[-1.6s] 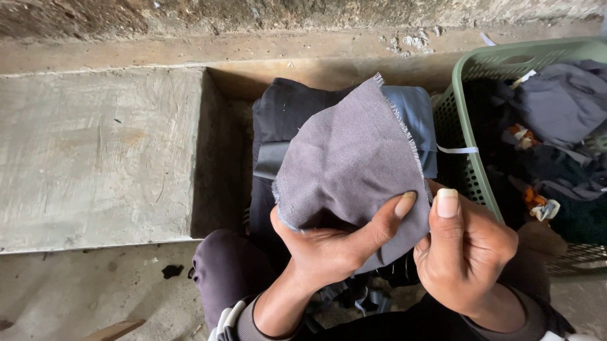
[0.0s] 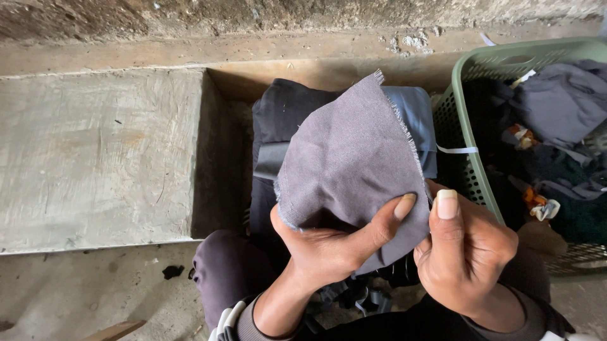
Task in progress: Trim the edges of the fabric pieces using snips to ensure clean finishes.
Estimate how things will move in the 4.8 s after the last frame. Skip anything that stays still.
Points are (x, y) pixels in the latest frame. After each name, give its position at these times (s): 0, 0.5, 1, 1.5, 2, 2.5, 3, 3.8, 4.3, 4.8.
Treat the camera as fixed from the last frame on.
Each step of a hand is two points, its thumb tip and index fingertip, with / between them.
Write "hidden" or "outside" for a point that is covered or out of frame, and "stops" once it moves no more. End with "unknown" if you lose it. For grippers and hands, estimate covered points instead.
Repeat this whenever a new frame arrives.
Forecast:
gray-purple fabric piece: (353, 165) (350, 164) (357, 166) (362, 169) (363, 169) (372, 172) (373, 172) (376, 167) (376, 183) (369, 177)
small metal thread snips: (430, 196) (425, 192) (432, 196) (433, 197) (432, 196) (441, 197) (441, 196) (446, 193) (448, 218) (462, 199)
left hand: (402, 196)/(362, 225) (322, 204)/(389, 191) (391, 211)/(394, 211) (412, 203)/(381, 218) (412, 202)/(360, 232) (415, 207)/(355, 233) (418, 205)/(366, 232) (417, 204)/(385, 214) (372, 207)/(375, 189) (380, 181)/(377, 171)
right hand: (449, 198)/(431, 251) (443, 196)/(434, 250) (450, 197)/(438, 250) (452, 198)/(441, 246) (450, 199)/(442, 247) (458, 198)/(442, 243) (457, 197)/(443, 242) (441, 209)/(430, 214) (408, 210)/(417, 213) (427, 186)/(432, 200)

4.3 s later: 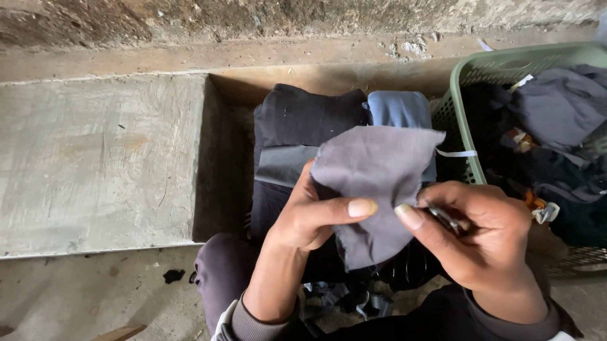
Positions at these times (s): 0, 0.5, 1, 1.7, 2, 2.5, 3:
gray-purple fabric piece: (374, 185) (367, 178) (345, 167) (352, 175) stops
small metal thread snips: (446, 219) (459, 200) (449, 206) (431, 204) (429, 205) (426, 199) (426, 197)
left hand: (369, 208)/(372, 191) (377, 182)/(375, 173) (363, 168)/(364, 156) (394, 191)/(377, 173) (398, 185)/(376, 175) (402, 185)/(383, 186) (398, 183)/(376, 186)
right hand: (406, 211)/(416, 215) (425, 188)/(430, 201) (395, 210)/(418, 206) (443, 194)/(429, 185) (447, 193)/(415, 217) (443, 194)/(430, 242) (442, 192)/(423, 237)

